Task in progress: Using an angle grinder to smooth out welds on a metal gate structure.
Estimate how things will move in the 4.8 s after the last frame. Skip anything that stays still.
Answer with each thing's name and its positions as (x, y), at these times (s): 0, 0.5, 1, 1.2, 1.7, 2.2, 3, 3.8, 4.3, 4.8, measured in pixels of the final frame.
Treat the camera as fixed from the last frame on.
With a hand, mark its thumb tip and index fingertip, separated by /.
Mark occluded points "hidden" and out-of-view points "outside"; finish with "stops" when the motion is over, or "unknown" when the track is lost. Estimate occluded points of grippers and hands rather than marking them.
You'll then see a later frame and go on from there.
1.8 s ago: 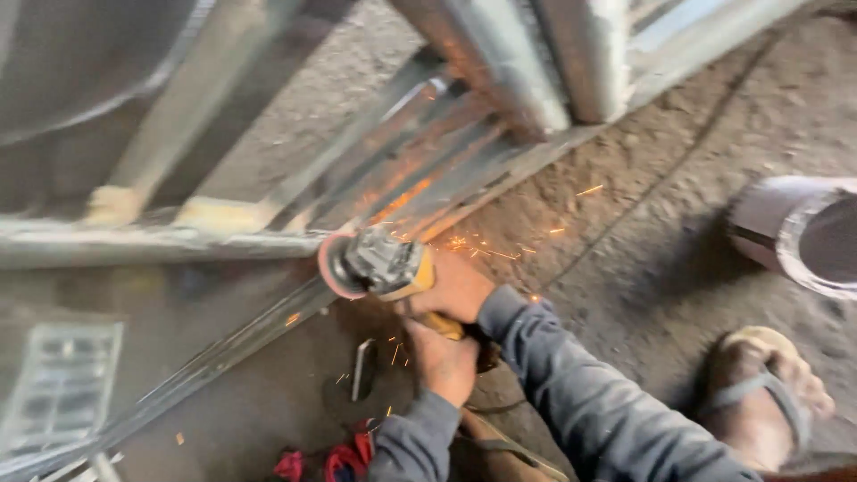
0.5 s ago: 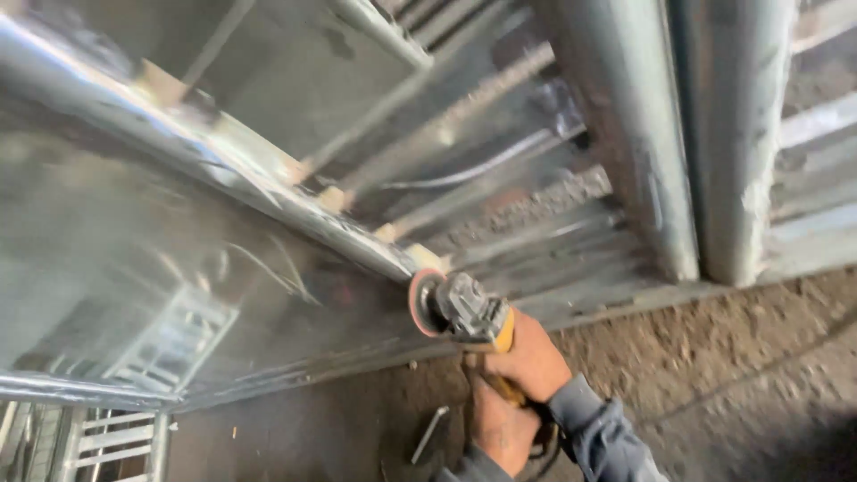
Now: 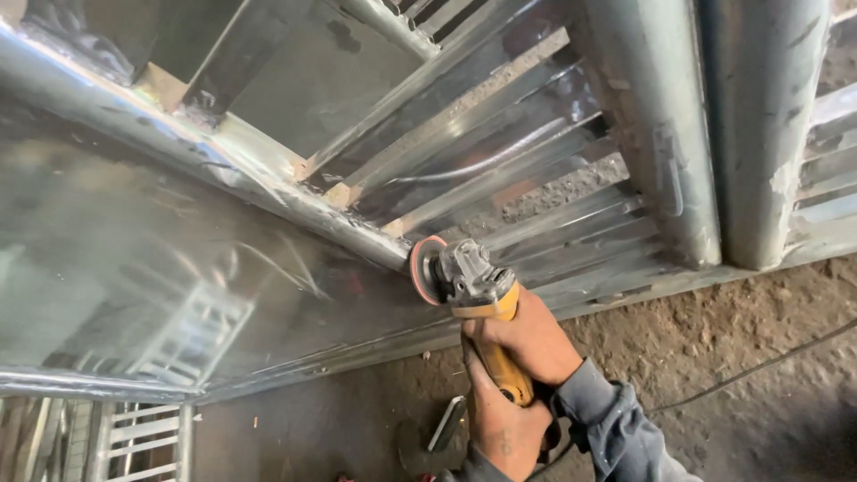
yellow angle grinder: (482, 301) (463, 311) (457, 298) (458, 305) (359, 370) (345, 345) (307, 328) (67, 281) (11, 138) (43, 228)
left hand: (550, 394)/(465, 340) (533, 395)/(473, 339) (508, 376)/(465, 324) (509, 376)/(468, 316) (411, 443)/(388, 359) (363, 346)/(366, 325) (328, 339)/(331, 314) (65, 285)/(99, 229) outside/(30, 161) outside/(52, 192)
right hand: (479, 335)/(477, 313) (457, 358)/(457, 301) (435, 344)/(449, 298) (438, 351)/(451, 306) (367, 435)/(370, 378) (384, 383)/(371, 322) (343, 379)/(333, 297) (118, 353)/(126, 238) outside/(79, 162) (63, 269)/(105, 200)

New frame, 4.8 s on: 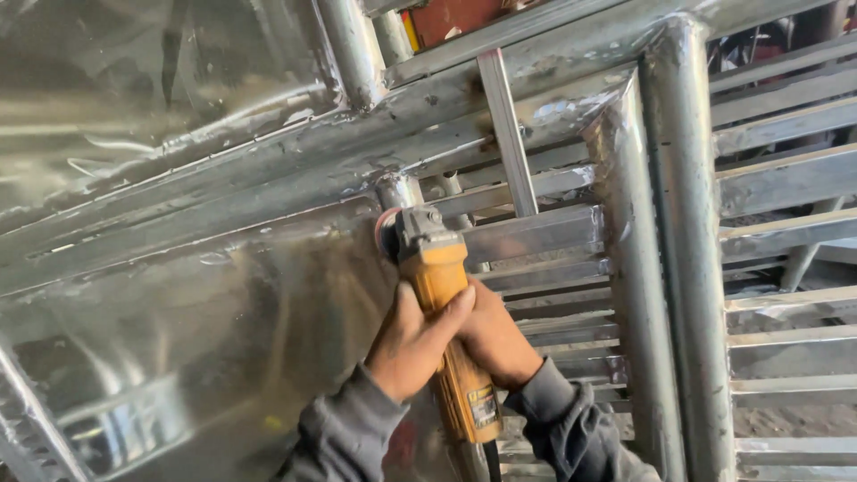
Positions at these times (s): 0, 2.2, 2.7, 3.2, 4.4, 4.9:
yellow angle grinder: (439, 292) (517, 448) (495, 476) outside outside outside
right hand: (423, 308)/(424, 291) outside/(496, 430) outside/(476, 461) (543, 472)/(549, 458) outside outside/(489, 478)

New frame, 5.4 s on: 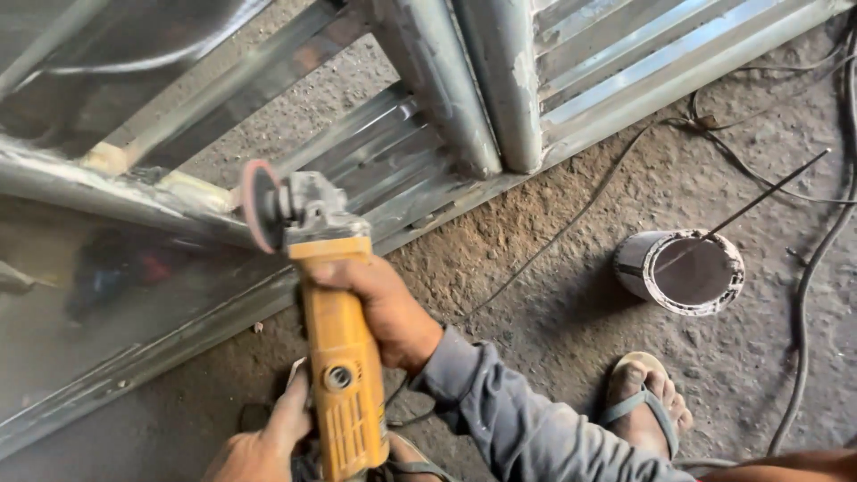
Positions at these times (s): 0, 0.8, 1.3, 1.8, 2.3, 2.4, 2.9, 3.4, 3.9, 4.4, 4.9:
yellow angle grinder: (333, 301) (379, 329) (449, 286) (467, 272) (463, 270) (460, 276) (463, 270) (485, 248) (477, 251) (471, 252) (492, 245)
left hand: (360, 481)/(305, 349) (389, 429)/(345, 335) (443, 359)/(430, 299) (460, 351)/(450, 305) (462, 351)/(450, 303) (462, 352)/(449, 305) (436, 316)/(466, 294) (490, 253)/(505, 263) (485, 251)/(503, 269) (479, 256)/(499, 264) (488, 259)/(502, 266)
right hand: (314, 275)/(304, 269) (373, 307)/(374, 304) (433, 273)/(448, 265) (453, 261)/(469, 254) (453, 260)/(470, 251) (448, 260)/(468, 248) (470, 274)/(502, 251) (499, 270)/(512, 236) (493, 271)/(500, 243) (496, 275)/(499, 240) (518, 270)/(525, 238)

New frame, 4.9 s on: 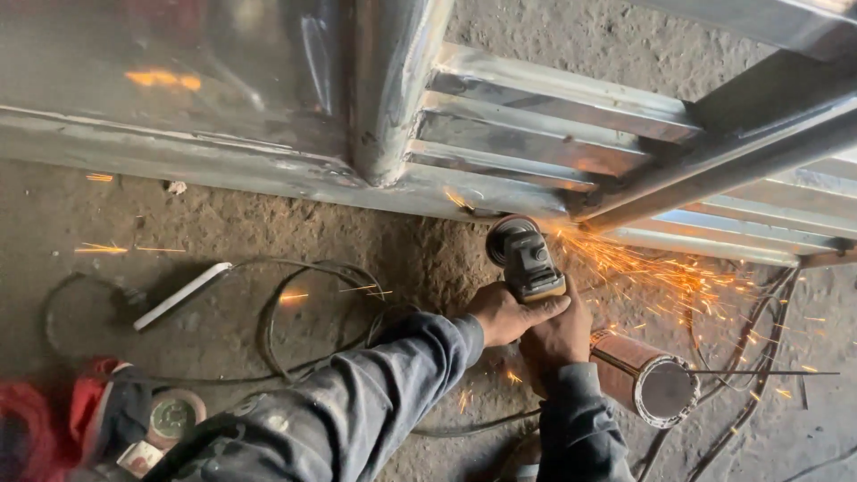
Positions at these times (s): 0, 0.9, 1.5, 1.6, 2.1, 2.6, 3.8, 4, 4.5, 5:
yellow angle grinder: (534, 277) (513, 275) (520, 272) (523, 274) (502, 272) (491, 275) (495, 279) stops
left hand: (570, 300)/(540, 303) (556, 295)/(520, 305) (564, 291)/(530, 306) (567, 291)/(531, 304) (552, 293)/(515, 302) (549, 292)/(511, 312) (546, 295)/(507, 294) (550, 297)/(511, 293) (556, 294)/(508, 277) (551, 297)/(507, 280)
right hand: (528, 308)/(548, 285) (514, 310)/(531, 268) (520, 303)/(533, 272) (522, 301)/(534, 275) (502, 302)/(515, 273) (494, 302)/(505, 273) (501, 303)/(511, 276) (504, 304)/(516, 279) (496, 309)/(515, 281) (493, 310)/(512, 282)

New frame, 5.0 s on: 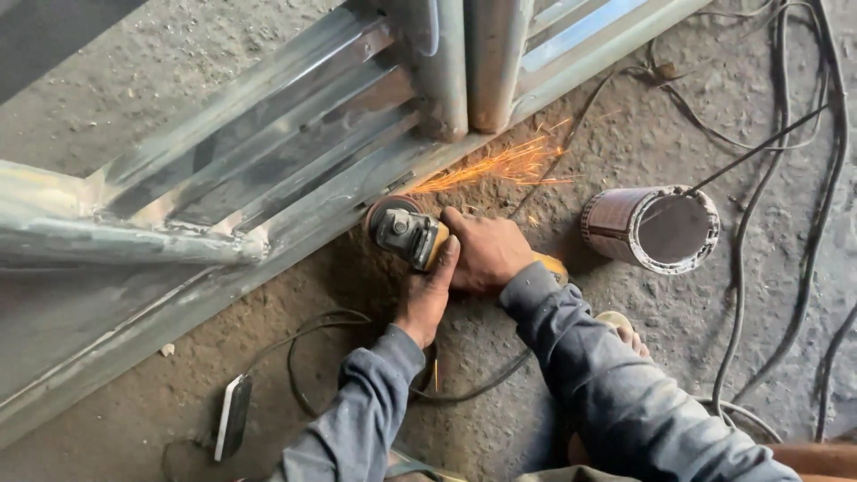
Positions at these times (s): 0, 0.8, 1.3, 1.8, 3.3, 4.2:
yellow angle grinder: (431, 244) (435, 238) (420, 242) (424, 235) (236, 320) (78, 382)
left hand: (468, 235)/(444, 233) (471, 230)/(464, 245) (457, 245)/(450, 253) (434, 258)/(442, 255) (236, 310)/(287, 311) (133, 467)/(115, 418)
right hand: (449, 269)/(452, 229) (456, 262)/(456, 222) (448, 268)/(441, 218) (452, 260)/(457, 219) (267, 328)/(270, 286) (73, 474)/(75, 316)

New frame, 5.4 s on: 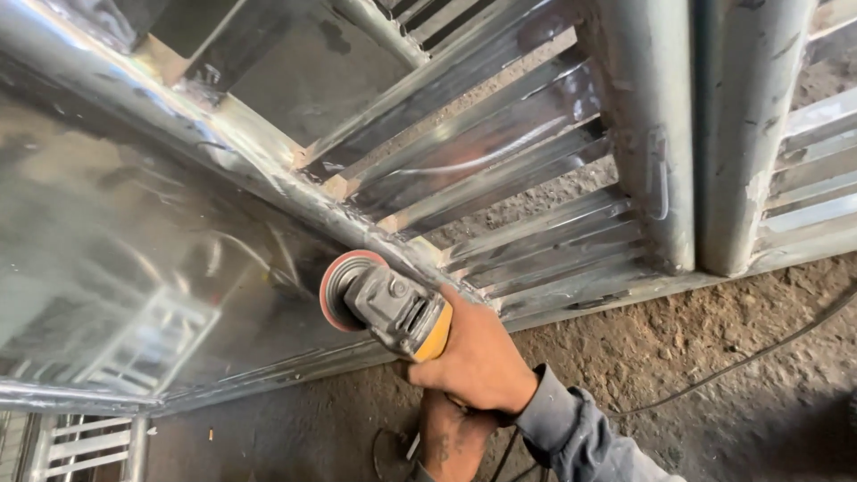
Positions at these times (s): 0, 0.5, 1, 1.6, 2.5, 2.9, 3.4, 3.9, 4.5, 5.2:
yellow angle grinder: (415, 325) (444, 312) (513, 341) (639, 292) (683, 273) (735, 263) (776, 254) (604, 276) (608, 349) (749, 361)
right hand: (405, 369)/(425, 314) (425, 349)/(443, 301) (483, 359)/(516, 322) (628, 282)/(653, 261) (691, 265)/(719, 243) (709, 259)/(738, 234) (756, 241)/(756, 237) (551, 312)/(576, 257) (602, 344)/(601, 332) (761, 324)/(738, 324)

